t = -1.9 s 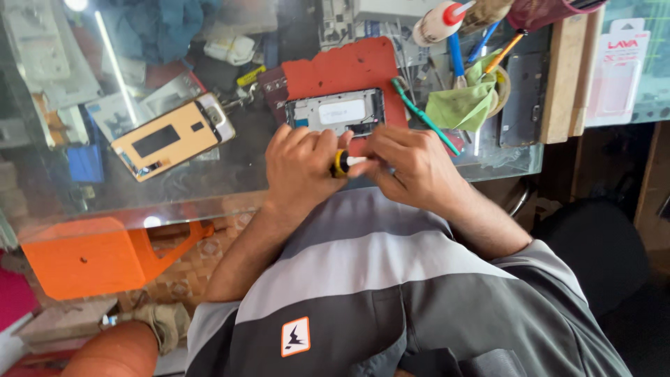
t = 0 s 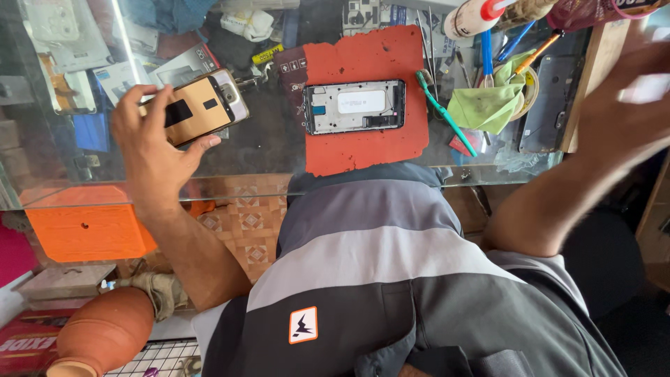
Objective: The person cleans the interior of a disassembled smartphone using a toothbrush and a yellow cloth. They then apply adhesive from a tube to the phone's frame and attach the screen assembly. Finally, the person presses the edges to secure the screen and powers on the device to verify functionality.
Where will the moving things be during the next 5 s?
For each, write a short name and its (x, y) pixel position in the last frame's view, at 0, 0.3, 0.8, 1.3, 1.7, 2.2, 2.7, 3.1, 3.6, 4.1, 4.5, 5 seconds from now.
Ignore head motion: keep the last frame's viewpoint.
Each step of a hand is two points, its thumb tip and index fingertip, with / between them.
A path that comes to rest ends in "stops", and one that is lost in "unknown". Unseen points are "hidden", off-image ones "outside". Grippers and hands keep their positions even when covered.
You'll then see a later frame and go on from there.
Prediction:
phone screen assembly with copper backing: (186, 113) (184, 111) (183, 116) (194, 119) (216, 129) (364, 127) (391, 101) (374, 93) stops
white phone in gold-edged case: (230, 97) (230, 97) (224, 92) (233, 84) (216, 104) stops
left hand: (218, 141)/(168, 95) (203, 149)/(146, 104) (199, 157)/(140, 116) (203, 157)/(157, 117) (225, 165)/(189, 127) (356, 180)/(341, 114) (366, 142)/(345, 78) (378, 129)/(351, 47) (373, 125)/(341, 60) (379, 127)/(349, 65) stops

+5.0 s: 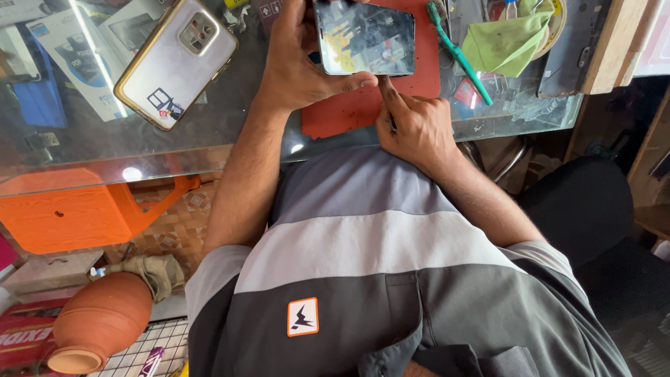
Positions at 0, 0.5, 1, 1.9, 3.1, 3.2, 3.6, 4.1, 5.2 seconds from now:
left hand: (372, 82)/outside (373, 82)/(337, 3) (375, 84)/(337, 2) (372, 84)/(336, 9) (373, 81)/(337, 7) (373, 82)/(337, 7) (374, 82)/(338, 10) stops
right hand: (386, 104)/(382, 74) (380, 107)/(380, 78) (379, 106)/(382, 85) (389, 101)/(384, 90) (387, 98)/(387, 88) (386, 96)/(394, 97) (390, 90)/(388, 80) (389, 84)/(390, 84) (390, 94)/(386, 89)

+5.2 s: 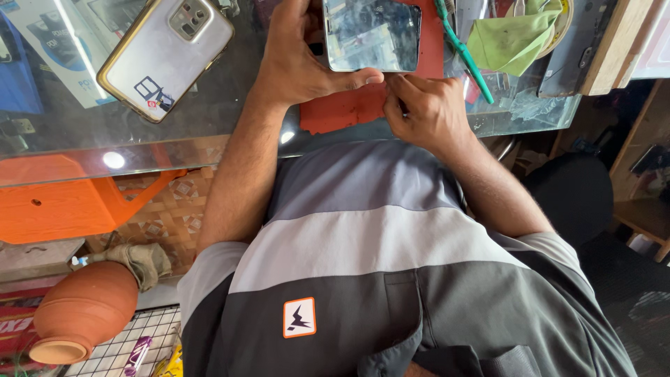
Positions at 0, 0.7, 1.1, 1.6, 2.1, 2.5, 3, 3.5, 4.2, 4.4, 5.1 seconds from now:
left hand: (376, 78)/(343, 5) (377, 78)/(343, 4) (378, 77)/(346, 4) (380, 79)/(346, 5) (378, 79)/(344, 7) (381, 80)/(345, 6) (380, 81)/(345, 7) (378, 83)/(343, 10) (373, 86)/outside (374, 87)/outside (346, 86)/(345, 4)
right hand: (394, 91)/(391, 85) (393, 92)/(388, 79) (388, 89)/(391, 91) (382, 90)/(392, 96) (385, 90)/(393, 93) (385, 93)/(388, 86) (382, 92)/(391, 95) (383, 95)/(392, 102) (384, 89)/outside (385, 86)/outside (387, 84)/outside

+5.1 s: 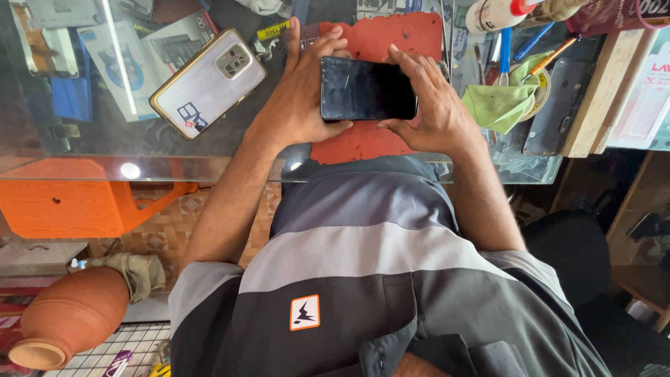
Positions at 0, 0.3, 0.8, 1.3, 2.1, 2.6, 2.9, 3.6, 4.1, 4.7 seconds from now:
phone screen assembly with copper backing: (368, 90) (369, 89) (372, 98) (366, 117) (367, 118) (368, 107) stops
blue smartphone body frame: (368, 92) (369, 91) (368, 76) (371, 83) (372, 83) (372, 77) (372, 77) (367, 82) stops
left hand: (348, 127)/(352, 64) (351, 125)/(355, 64) (358, 111)/(339, 42) (355, 113)/(344, 55) (358, 105)/(350, 58) (362, 105)/(354, 51) (360, 108)/(356, 50) (357, 108)/(355, 52) (359, 109)/(354, 54) (334, 138)/(324, 45)
right hand: (381, 128)/(395, 47) (380, 126)/(396, 45) (383, 120)/(396, 59) (384, 118)/(393, 91) (384, 117)/(394, 94) (391, 114)/(391, 76) (385, 120)/(391, 77) (383, 128)/(390, 75) stops

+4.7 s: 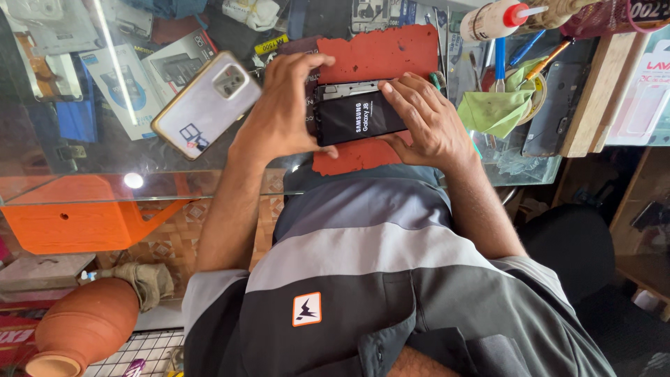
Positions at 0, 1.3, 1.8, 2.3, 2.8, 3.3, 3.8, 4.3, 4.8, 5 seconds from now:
phone screen assembly with copper backing: (368, 115) (363, 104) stops
left hand: (334, 149)/(321, 62) (326, 138)/(301, 76) (317, 138)/(310, 85) (322, 135)/(316, 82) (323, 134)/(320, 84) (322, 131)/(318, 85) (356, 135)/(359, 96) (356, 132)/(359, 99) (324, 105)/(321, 80) (332, 113)/(307, 79)
right hand: (380, 138)/(386, 84) (382, 135)/(377, 74) (386, 133)/(375, 76) (387, 133)/(371, 78) (387, 135)/(375, 77) (424, 97)/(430, 67) (410, 128)/(412, 108) (405, 131)/(408, 108) (413, 110)/(424, 85) (397, 122)/(420, 81)

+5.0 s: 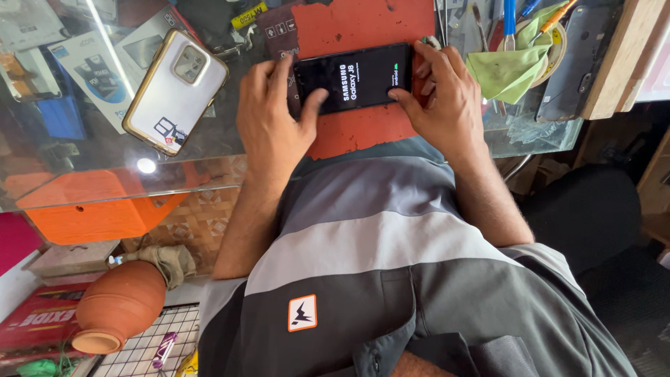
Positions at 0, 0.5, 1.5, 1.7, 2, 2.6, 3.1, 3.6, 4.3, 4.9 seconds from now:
phone screen assembly with copper backing: (354, 80) (362, 97) (361, 100) (364, 110) (363, 117) (355, 88) (366, 118) (398, 138) (398, 150) (379, 128)
blue smartphone body frame: (354, 80) (363, 87) (361, 94) (364, 104) (363, 107) (355, 88) (366, 109) (398, 132) (398, 146) (379, 129)
left hand: (321, 91)/(288, 56) (341, 102)/(307, 82) (333, 99)/(325, 86) (344, 110)/(334, 94) (354, 123)/(334, 87) (321, 80)/(327, 70) (347, 112)/(346, 94) (375, 146)/(377, 124) (390, 161)/(386, 132) (359, 151)/(358, 121)
right hand: (394, 95)/(418, 46) (402, 96)/(411, 67) (399, 114)/(410, 72) (387, 117)/(396, 86) (396, 109)/(406, 97) (441, 100)/(405, 81) (426, 108)/(419, 77) (426, 122)/(434, 104) (401, 149)/(412, 129) (442, 135)/(433, 77)

